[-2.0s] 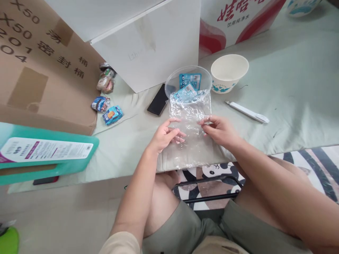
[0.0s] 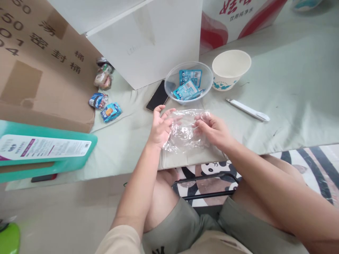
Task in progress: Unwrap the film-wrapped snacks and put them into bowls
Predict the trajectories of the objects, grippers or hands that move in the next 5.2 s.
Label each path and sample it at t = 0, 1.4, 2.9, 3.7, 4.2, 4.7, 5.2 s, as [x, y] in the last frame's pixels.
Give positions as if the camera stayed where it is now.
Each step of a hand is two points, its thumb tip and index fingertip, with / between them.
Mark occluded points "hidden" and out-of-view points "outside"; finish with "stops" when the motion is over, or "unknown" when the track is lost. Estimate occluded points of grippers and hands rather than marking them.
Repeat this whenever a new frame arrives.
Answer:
clear plastic film sheet: [186, 131] [190, 127] [188, 125] [192, 124] [190, 135] [195, 127] [195, 127]
left hand: [174, 119]/[164, 109] [177, 118]/[176, 121] [185, 123]/[181, 119] [177, 120]/[176, 126] [182, 131]/[180, 120] [195, 128]/[193, 128] [187, 116]/[187, 122]
right hand: [192, 122]/[194, 122] [196, 117]/[198, 122] [195, 125]/[195, 123] [205, 114]/[206, 121] [201, 120]/[201, 116] [192, 130]/[195, 128] [203, 120]/[202, 128]

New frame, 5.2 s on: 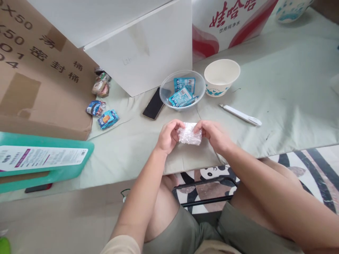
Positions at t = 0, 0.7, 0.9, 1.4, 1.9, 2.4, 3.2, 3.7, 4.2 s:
clear plastic film sheet: [190, 133] [194, 122] [194, 123] [226, 49] [220, 67] [217, 78] stops
left hand: [181, 123]/[182, 128] [198, 128]/[196, 125] [195, 129]/[194, 127] [213, 64]/[217, 59] [215, 76]/[217, 81] [158, 73]/[160, 73] [165, 105]/[154, 96] [159, 112]/[148, 104] [143, 112]/[137, 102]
right hand: [196, 126]/[197, 134] [205, 127]/[201, 119] [207, 126]/[203, 118] [211, 117]/[206, 114] [211, 115]/[207, 112] [205, 121]/[201, 118] [183, 134]/[181, 136] stops

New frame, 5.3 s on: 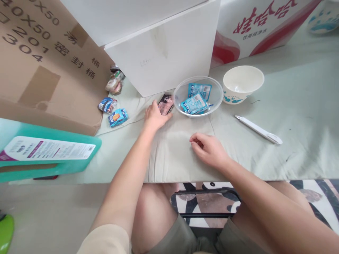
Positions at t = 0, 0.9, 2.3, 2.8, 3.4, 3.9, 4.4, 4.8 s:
stack of blue snack packets: [118, 117] [118, 117] [186, 142] [200, 129] [186, 123] [190, 125] [162, 117] [167, 128]
clear plastic film wrapper: [118, 117] [118, 117] [187, 142] [200, 130] [187, 125] [190, 128] [162, 118] [169, 129]
white utility knife: [259, 130] [259, 130] [259, 130] [259, 130] [232, 125] [200, 138] [191, 144] [209, 135]
left hand: [170, 116]/[156, 101] [154, 115]/[146, 108] [172, 153]/[172, 133] [204, 136]/[199, 126] [183, 123]/[186, 114] [183, 123]/[193, 118] [147, 113]/[161, 105] [156, 126]/[162, 110]
right hand: [194, 143]/[191, 145] [190, 148]/[188, 150] [184, 142]/[180, 138] [235, 125]/[232, 118] [230, 126]/[225, 128] [197, 136]/[193, 144] [188, 145]/[189, 154] [206, 137]/[206, 137]

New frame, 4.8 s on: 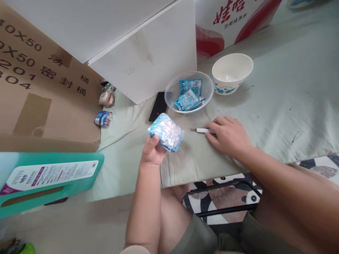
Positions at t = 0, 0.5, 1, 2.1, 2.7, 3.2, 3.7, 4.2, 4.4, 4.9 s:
stack of blue snack packets: [166, 132] [188, 141] [189, 139] [184, 150] [196, 140] [188, 135] [194, 138] [200, 129] [205, 124] [183, 99]
clear plastic film wrapper: [167, 132] [191, 142] [195, 138] [183, 170] [199, 130] [193, 145] [186, 141] [179, 137] [162, 140] [159, 144]
left hand: [152, 133]/[157, 115] [188, 139]/[195, 132] [187, 128]/[192, 129] [186, 133]/[192, 141] [200, 132]/[200, 132] [184, 128]/[185, 125] unknown
right hand: [206, 134]/[206, 133] [195, 147]/[192, 142] [203, 139]/[200, 144] [213, 119]/[216, 125] [199, 145]/[197, 127] [219, 126]/[218, 117] [192, 144]/[193, 133] [194, 136]/[196, 127] [199, 129]/[202, 121] [206, 89]/[212, 66]

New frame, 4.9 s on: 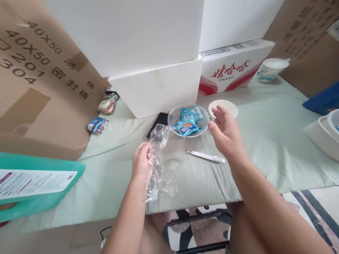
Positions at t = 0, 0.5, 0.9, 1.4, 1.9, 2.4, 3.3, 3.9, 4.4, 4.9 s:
clear plastic film wrapper: [159, 164] [169, 172] [186, 161] [185, 164] [184, 161] [194, 152] [200, 159] [201, 159] [188, 168] [189, 165]
left hand: [152, 144]/[147, 153] [158, 144]/[155, 153] [180, 153]/[173, 146] [185, 151]/[183, 152] [163, 144]/[160, 147] [161, 148]/[159, 143] [170, 156]/[161, 140] [167, 165]/[168, 153] [167, 146]/[166, 147] [161, 147]/[159, 146]
right hand: [206, 123]/[212, 108] [181, 160]/[182, 148] [194, 150]/[191, 153] [191, 161]/[188, 167] [208, 147]/[208, 142] [221, 141]/[221, 143] [223, 140]/[223, 145] [224, 140]/[226, 146] [204, 155]/[203, 153] [217, 147]/[214, 148]

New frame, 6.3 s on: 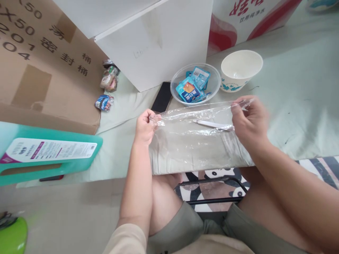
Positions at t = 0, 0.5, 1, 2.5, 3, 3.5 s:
clear plastic film wrapper: [197, 131] [198, 131] [197, 130] [195, 131] [198, 132] [189, 127]
left hand: [163, 118]/[152, 121] [163, 119]/[150, 120] [164, 115]/[157, 116] [155, 111]/[143, 120] [172, 124]/[169, 122] [153, 114]/[149, 109]
right hand: [230, 106]/[233, 108] [232, 105]/[234, 107] [232, 106]/[234, 107] [225, 106]/[228, 110] [233, 104]/[234, 103] [219, 114]/[227, 112]

